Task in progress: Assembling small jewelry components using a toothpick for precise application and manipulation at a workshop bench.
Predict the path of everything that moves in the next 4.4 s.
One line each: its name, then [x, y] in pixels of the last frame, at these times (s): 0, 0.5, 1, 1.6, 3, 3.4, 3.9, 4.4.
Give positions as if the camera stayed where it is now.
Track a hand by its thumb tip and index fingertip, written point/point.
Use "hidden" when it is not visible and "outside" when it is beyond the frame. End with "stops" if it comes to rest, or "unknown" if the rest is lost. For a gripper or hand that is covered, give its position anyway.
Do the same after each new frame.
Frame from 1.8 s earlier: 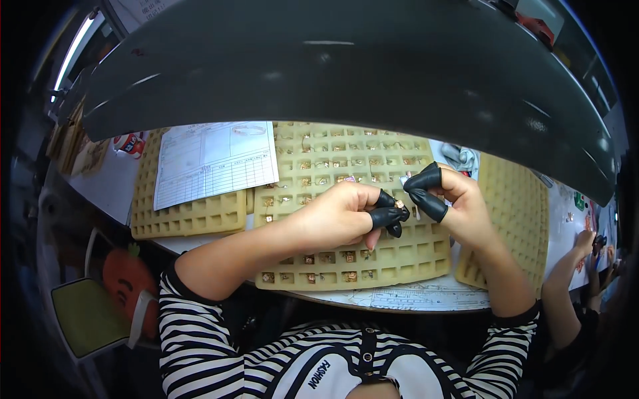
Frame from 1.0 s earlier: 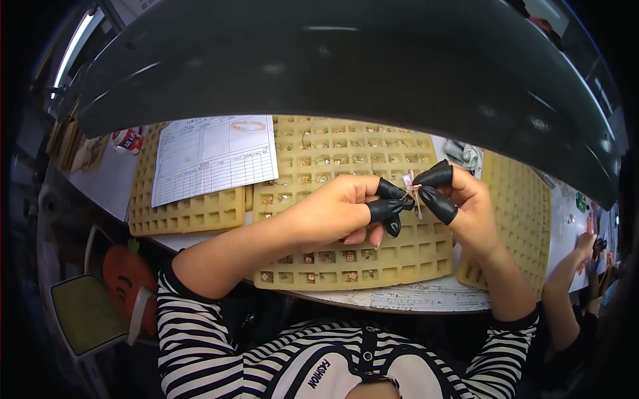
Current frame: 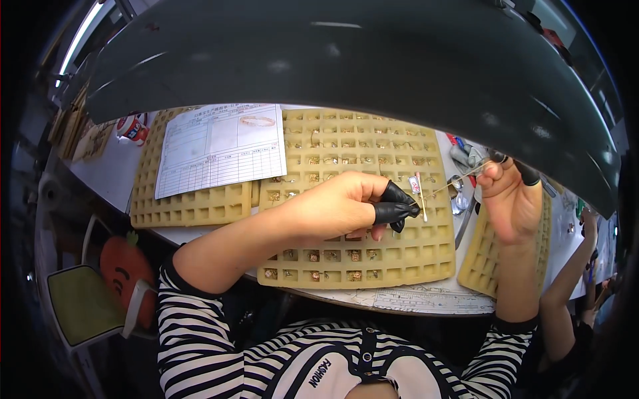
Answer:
pink-tipped cotton swab: [421, 199] [421, 199] [421, 199] [421, 199] hidden [411, 187] [411, 195] [404, 177]
small gold jewelry piece: [416, 207] hidden hidden [399, 204] hidden hidden hidden hidden
left hand: [395, 212]/[405, 219] [387, 182]/[397, 183] [396, 225]/[405, 217] [387, 203]/[389, 215] [393, 217]/[405, 213] [378, 224]/[392, 225] [362, 243]/[387, 243] [367, 245]/[392, 242]
right hand: [534, 161]/[513, 143] [551, 176]/[533, 161] [413, 234]/[406, 203] [447, 197]/[449, 200] [455, 180]/[453, 162] [434, 217]/[434, 215] [421, 211]/[425, 207] [422, 203]/[425, 202]

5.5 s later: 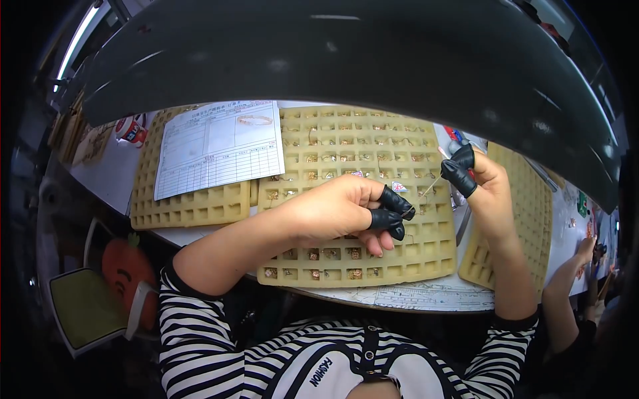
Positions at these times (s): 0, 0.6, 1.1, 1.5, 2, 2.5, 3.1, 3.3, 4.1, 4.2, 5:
pink-tipped cotton swab: [447, 158] [446, 184] [443, 206] [419, 219] [421, 220] [419, 221] [426, 219] [424, 220] [429, 218] [422, 222] [425, 197]
right hand: [446, 172]/[446, 176] [459, 178]/[451, 162] [440, 216]/[442, 201] [427, 228]/[430, 218] [428, 231]/[430, 221] [424, 231]/[427, 222] [428, 230]/[430, 219] [426, 230]/[428, 220] [434, 227]/[434, 219] [431, 228]/[430, 222] [427, 229]/[418, 216]

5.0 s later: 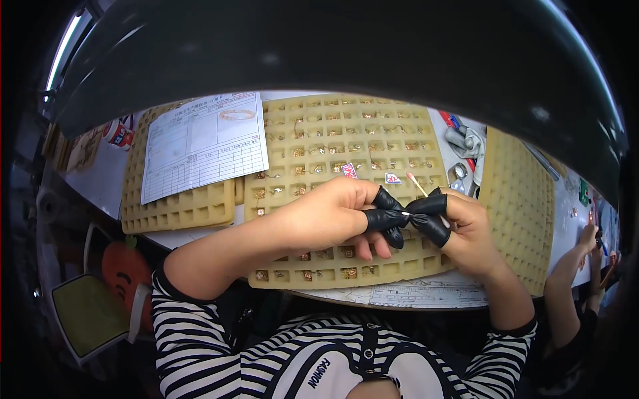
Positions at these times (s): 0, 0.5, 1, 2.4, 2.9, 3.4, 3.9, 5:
pink-tipped cotton swab: [420, 189] [430, 187] [430, 187] [435, 180] [417, 207] [423, 205] [416, 208] [417, 184]
left hand: [384, 221]/[395, 227] [384, 223]/[397, 224] [387, 224]/[403, 218] [392, 206]/[395, 216] [393, 206]/[402, 214] [392, 204]/[404, 209] [391, 208]/[397, 216] [394, 212]/[394, 221]
right hand: [424, 223]/[414, 210] [427, 221]/[421, 210] [427, 221]/[422, 210] [443, 210]/[430, 188] [445, 223]/[428, 204] [442, 218]/[432, 201] [435, 217]/[425, 203] [417, 232]/[403, 197]

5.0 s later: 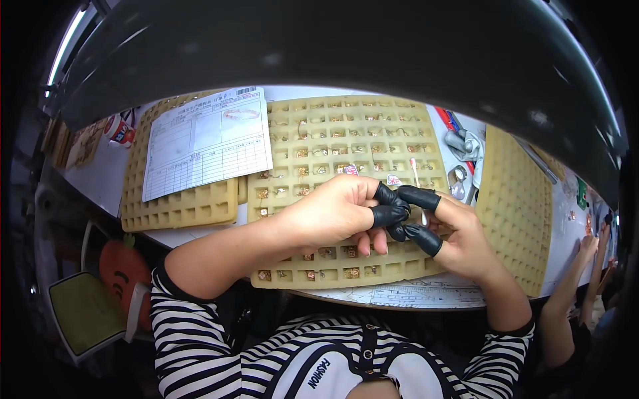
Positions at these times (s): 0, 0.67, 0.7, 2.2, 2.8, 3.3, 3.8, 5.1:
pink-tipped cotton swab: [418, 186] [426, 182] [426, 182] [423, 207] [423, 182] [429, 187] stops
left hand: [396, 213]/[396, 221] [397, 224]/[400, 224] [397, 226]/[401, 224] [398, 205]/[402, 208] [398, 210]/[397, 214] [388, 220]/[397, 221] [383, 220]/[395, 219] [391, 215]/[398, 222]
right hand: [418, 232]/[404, 199] [427, 216]/[422, 205] [427, 216]/[422, 205] [435, 220]/[432, 205] [424, 225]/[407, 205] [428, 220]/[422, 209] stops

